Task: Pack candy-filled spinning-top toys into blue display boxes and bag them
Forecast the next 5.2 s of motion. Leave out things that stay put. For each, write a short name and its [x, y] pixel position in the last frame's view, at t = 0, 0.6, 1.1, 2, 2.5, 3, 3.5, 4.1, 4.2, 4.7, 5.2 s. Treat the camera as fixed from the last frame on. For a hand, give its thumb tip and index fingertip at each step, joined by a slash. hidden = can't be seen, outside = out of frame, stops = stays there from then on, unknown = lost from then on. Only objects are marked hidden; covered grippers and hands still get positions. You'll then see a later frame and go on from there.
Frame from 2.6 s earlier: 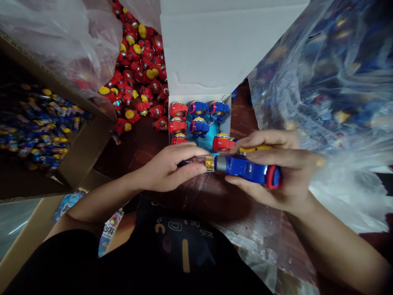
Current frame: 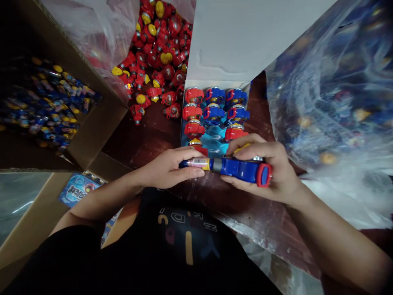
blue spinning-top toy: [244, 170] [248, 157] [256, 173] [220, 137] [218, 134] [215, 130] stops
blue spinning-top toy: hidden hidden hidden hidden hidden hidden hidden [261, 74] [261, 74] [268, 97] [324, 181]
yellow-capped candy tube: [196, 164] [203, 155] [207, 163] hidden hidden hidden hidden hidden hidden hidden hidden
yellow-capped candy tube: hidden hidden hidden hidden hidden hidden [167, 125] [216, 133] [217, 121] [204, 117] [239, 182]
left hand: [206, 171]/[206, 166] [208, 165]/[208, 151] [216, 166]/[212, 165] [191, 127]/[198, 121] [93, 117]/[89, 114] [99, 100]/[87, 104] [174, 127]/[166, 117] [223, 132]/[224, 123] [225, 128]/[226, 111] [203, 124]/[211, 110] [247, 186]/[239, 189]
right hand: [222, 180]/[234, 158] [227, 166]/[239, 145] [231, 184]/[260, 158] [213, 138]/[210, 125] unknown

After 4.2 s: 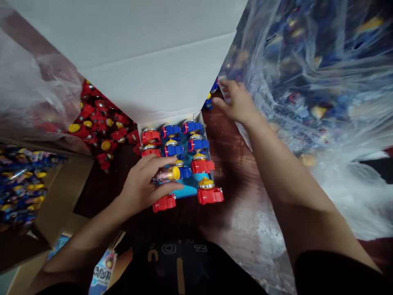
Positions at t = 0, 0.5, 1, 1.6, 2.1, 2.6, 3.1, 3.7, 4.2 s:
blue display box: [176, 153] [176, 153] [176, 153] [176, 153] [176, 153] [176, 153] [176, 153] [173, 159] [180, 161]
blue spinning-top toy: [208, 103] [224, 119] [283, 249] [249, 250] [231, 273] [203, 224] [183, 203] stops
yellow-capped candy tube: [168, 175] [149, 180] [211, 240] [205, 237] [186, 261] hidden hidden hidden hidden
left hand: [178, 179]/[175, 160] [151, 186]/[153, 171] [217, 249]/[215, 245] [211, 247]/[211, 227] [190, 274]/[192, 250] [157, 206]/[162, 197] [162, 207]/[164, 195] [107, 125]/[139, 131] [142, 178]/[132, 181]
right hand: [210, 103]/[215, 86] [226, 119]/[231, 111] [263, 251]/[272, 212] [215, 237]/[286, 239] [228, 269]/[229, 243] [214, 239]/[199, 213] [187, 215]/[180, 198] unknown

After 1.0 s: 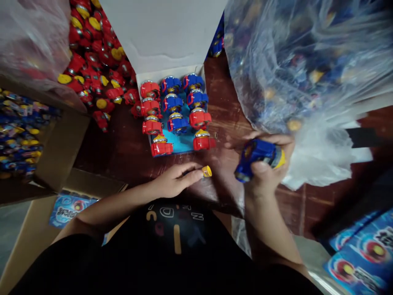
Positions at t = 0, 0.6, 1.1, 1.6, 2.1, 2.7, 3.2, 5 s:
blue display box: [175, 109] [175, 109] [175, 109] [175, 109] [175, 109] [171, 112] [177, 116] [187, 126]
blue spinning-top toy: [259, 157] [232, 167] [217, 181] [197, 152] [180, 148] [182, 154] stops
yellow-capped candy tube: [201, 172] [196, 170] [180, 183] hidden hidden hidden hidden hidden
left hand: [206, 175]/[204, 178] [201, 176]/[203, 163] [183, 191]/[186, 176] [155, 153]/[159, 146] [160, 152]/[162, 144] [107, 29]/[139, 69] [141, 124]/[131, 126] [205, 142]/[218, 116]
right hand: [244, 164]/[256, 141] [205, 169]/[263, 151] [214, 183]/[217, 159] [205, 165]/[194, 142] [182, 154]/[177, 145] unknown

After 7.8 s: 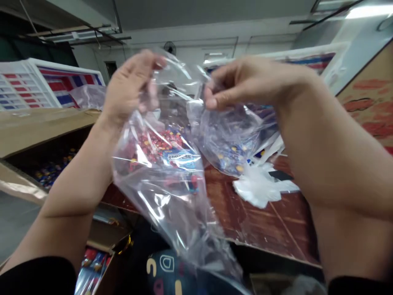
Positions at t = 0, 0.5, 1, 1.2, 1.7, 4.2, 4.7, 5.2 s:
blue display box: [180, 168] [180, 168] [180, 168] [180, 168] [190, 196] hidden [200, 176] [203, 155]
blue spinning-top toy: [185, 183] [185, 183] [185, 183] [185, 183] [188, 236] hidden [200, 157] hidden
clear plastic bag: [172, 172] [190, 210] [199, 229] [195, 237] [211, 282] hidden [199, 171] [206, 161]

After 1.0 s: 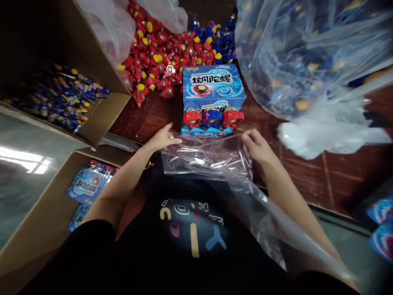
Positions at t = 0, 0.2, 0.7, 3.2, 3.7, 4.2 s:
blue display box: [212, 97] [212, 97] [215, 135] hidden [234, 107] [279, 48]
blue spinning-top toy: [212, 117] [212, 117] [205, 174] hidden [244, 73] hidden
clear plastic bag: [218, 168] [212, 174] [221, 206] hidden [236, 100] [280, 67]
left hand: [182, 142]/[179, 129] [183, 146]/[184, 139] [166, 177]/[168, 176] unknown
right hand: [240, 135]/[244, 139] [235, 142]/[237, 148] [236, 201]/[235, 202] unknown

